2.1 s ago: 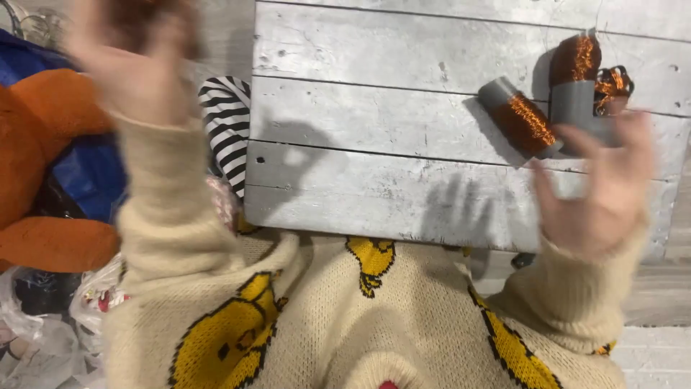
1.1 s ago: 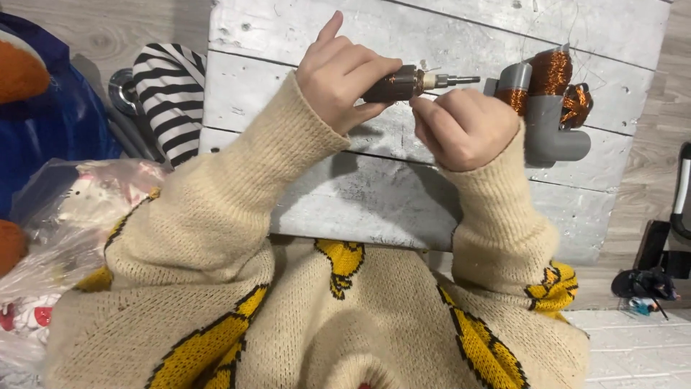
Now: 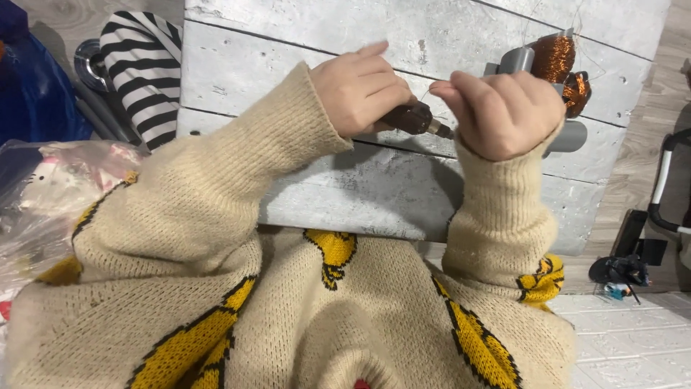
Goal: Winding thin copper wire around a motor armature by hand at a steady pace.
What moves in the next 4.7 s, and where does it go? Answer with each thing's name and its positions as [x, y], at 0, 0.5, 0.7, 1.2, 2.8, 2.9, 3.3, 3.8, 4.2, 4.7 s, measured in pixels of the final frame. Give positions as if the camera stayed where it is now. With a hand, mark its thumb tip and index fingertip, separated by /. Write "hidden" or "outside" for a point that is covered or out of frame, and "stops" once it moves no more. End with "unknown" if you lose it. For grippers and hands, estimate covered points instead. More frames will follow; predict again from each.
motor armature with metal shaft: [408, 117] [421, 114] [411, 90] [394, 67] [395, 51] [394, 66] [409, 94] [404, 70] [414, 122] [421, 118]
thin copper wire strand: [426, 93] [419, 74] [417, 78] [411, 92] hidden hidden hidden [420, 110] [436, 94] [427, 76]
left hand: [415, 113]/[407, 101] [407, 94]/[425, 85] [408, 86]/[407, 62] [380, 66]/[394, 42] [393, 51]/[400, 23] [389, 68]/[404, 44] [412, 97]/[422, 73] [373, 62]/[410, 44] [403, 100]/[420, 107] [414, 104]/[432, 93]
right hand: [432, 86]/[458, 79] [425, 65]/[425, 73] [427, 62]/[422, 76] [425, 100]/[416, 104] unknown

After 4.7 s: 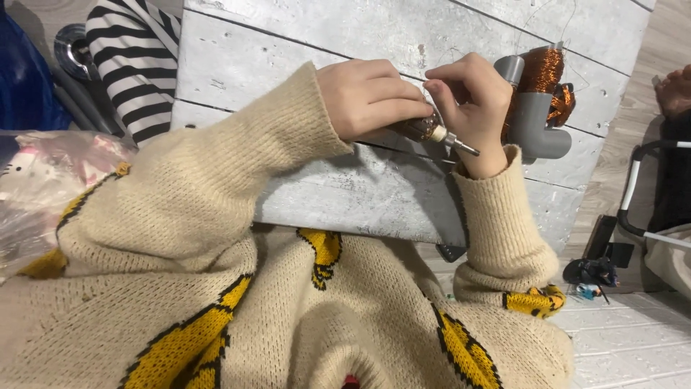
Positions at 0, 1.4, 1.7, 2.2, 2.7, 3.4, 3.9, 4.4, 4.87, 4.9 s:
motor armature with metal shaft: [419, 126] [388, 46] [390, 54] [378, 14] [391, 43] [417, 118] [419, 100] [403, 55] [412, 105] [411, 108]
thin copper wire strand: [424, 85] [417, 67] [408, 81] [404, 71] [417, 86] [432, 94] [415, 94] [397, 94] hidden hidden
left hand: [412, 112]/[431, 103] [397, 70]/[394, 26] [400, 80]/[394, 39] [389, 39]/outside [394, 61]/[398, 16] [400, 100]/[425, 108] [415, 92]/[430, 76] [403, 74]/[412, 24] [401, 104]/[422, 85] [396, 87]/[420, 92]
right hand: [428, 80]/[431, 80] [424, 96]/[424, 74] [413, 106]/[407, 77] [419, 94]/[411, 87] [423, 112]/[420, 105] [435, 88]/[445, 87] [430, 83]/[433, 102] [409, 107]/[400, 104] [427, 88]/[426, 93] [425, 89]/[428, 94]

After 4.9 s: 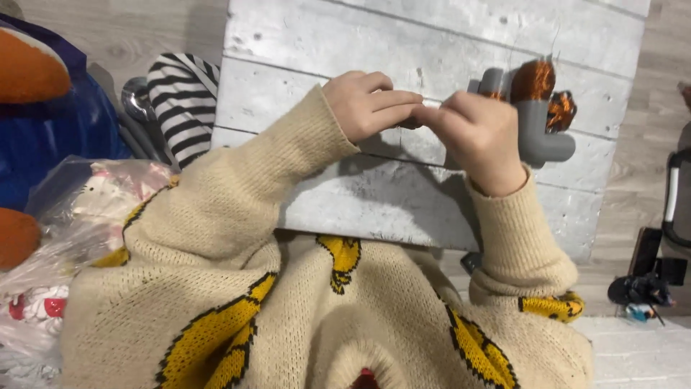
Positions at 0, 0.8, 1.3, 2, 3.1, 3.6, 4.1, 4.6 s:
motor armature with metal shaft: [410, 121] [410, 110] [396, 89] [383, 83] [398, 124] [399, 140] [381, 88] [394, 101]
thin copper wire strand: hidden hidden [410, 104] [401, 97] [424, 110] [421, 107] [395, 112] [397, 120]
left hand: [396, 104]/[416, 106] [410, 117]/[417, 90] [407, 101]/[408, 64] [397, 96]/[395, 56] [400, 140]/[408, 115] [399, 160]/[416, 132] [402, 101]/[392, 64] [396, 116]/[401, 79]
right hand: [420, 103]/[422, 107] [430, 103]/[421, 107] [411, 109]/[413, 111] [412, 114]/[404, 99] [421, 107]/[434, 94] [425, 94]/[428, 99] [402, 122]/[404, 117] [403, 118]/[413, 129]

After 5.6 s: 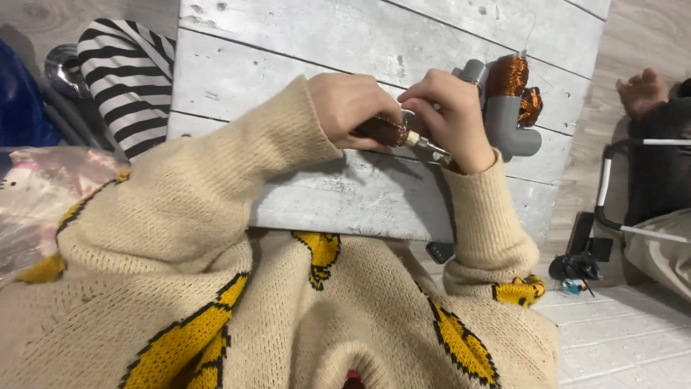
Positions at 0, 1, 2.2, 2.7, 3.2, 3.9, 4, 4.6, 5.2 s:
motor armature with metal shaft: [383, 131] [382, 130] [366, 67] [366, 61] [370, 70] [378, 82] [377, 80] [377, 63] [381, 91]
thin copper wire strand: [401, 107] [420, 94] [354, 110] [345, 124] [394, 86] [399, 86] [401, 82] [411, 76] [421, 71]
left hand: [388, 145]/[395, 122] [392, 136]/[400, 119] [366, 56]/[368, 20] [353, 44]/[363, 28] [360, 45]/[383, 34] [384, 69]/[374, 37] [383, 67]/[373, 40] [362, 44]/[361, 36] [388, 74]/[379, 57]
right hand: [404, 95]/[405, 101] [425, 79]/[424, 79] [362, 136]/[354, 115] [345, 130]/[351, 128] [406, 83]/[412, 93] [411, 89]/[403, 88] [415, 83]/[406, 82] [410, 99]/[404, 83] [450, 60]/[443, 57]

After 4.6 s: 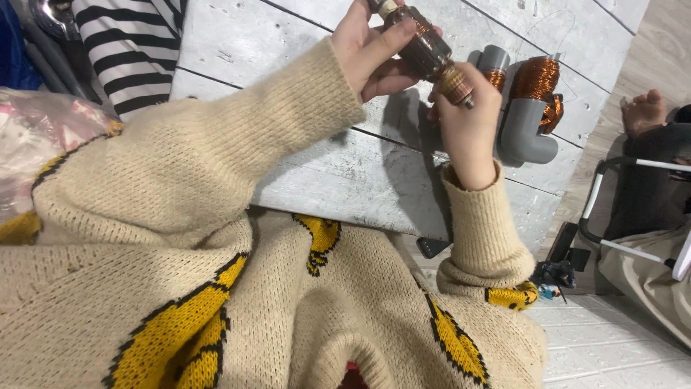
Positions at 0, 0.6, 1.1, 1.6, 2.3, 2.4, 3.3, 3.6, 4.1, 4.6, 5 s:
motor armature with metal shaft: [421, 48] [416, 79] [414, 57] [422, 50] [454, 40] [454, 47] [451, 38] [455, 44] [459, 66] [454, 43] [462, 40]
thin copper wire strand: [449, 67] [459, 62] [420, 88] [402, 75] [447, 65] [451, 71] [463, 57] [466, 71] [461, 77] [436, 86] [429, 75]
left hand: [413, 23]/[406, 14] [428, 61]/[418, 41] [419, 52]/[399, 22] [414, 38]/[398, 16] [421, 37]/[431, 14] [422, 40]/[431, 17] [412, 61]/[423, 33] [407, 60]/[423, 20] [417, 65]/[431, 43] [412, 47]/[425, 19] [414, 60]/[427, 37]
right hand: [439, 91]/[437, 73] [493, 55]/[485, 50] [432, 100]/[422, 97] [412, 93]/[399, 78] [448, 77]/[436, 110] [451, 78]/[437, 108] [461, 81]/[468, 54] [475, 77]/[465, 81] [476, 97]/[465, 81] [450, 111]/[436, 107] [423, 96]/[433, 83]

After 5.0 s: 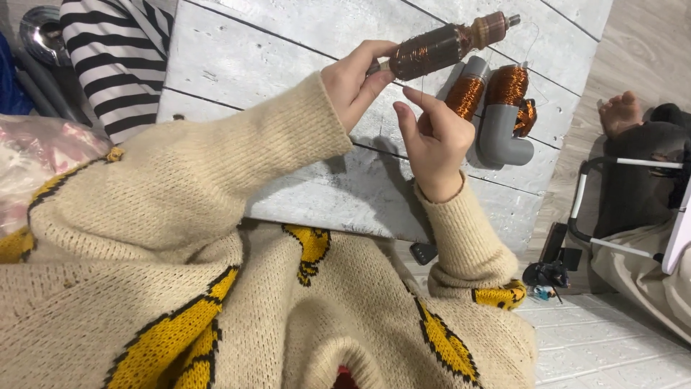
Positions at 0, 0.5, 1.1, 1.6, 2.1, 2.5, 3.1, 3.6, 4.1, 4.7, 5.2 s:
motor armature with metal shaft: [430, 52] [434, 69] [436, 76] [433, 74] [429, 71] [424, 70] [429, 79] [427, 85] [433, 93] [428, 86] [424, 90]
straight gray pipe wound with copper wire: [463, 97] [463, 97] [463, 97] [463, 97] [463, 97] [463, 97] [463, 97] [463, 97] [463, 97] [463, 97] [481, 113]
left hand: [388, 72]/[399, 50] [402, 90]/[409, 62] [400, 88]/[412, 60] [402, 95]/[410, 66] [406, 95]/[402, 77] [403, 94]/[402, 80] [407, 109]/[407, 79] [408, 118]/[405, 75] [407, 125]/[414, 81] [422, 106]/[406, 91] [443, 90]/[427, 79]
right hand: [399, 105]/[408, 92] [424, 91]/[425, 71] [422, 97]/[424, 92] [434, 97]/[425, 111] [428, 102]/[409, 88] [401, 102]/[419, 116] [412, 110]/[421, 69] [400, 112]/[413, 91] [408, 119]/[418, 79] [425, 98]/[426, 125] [435, 94]/[395, 122]

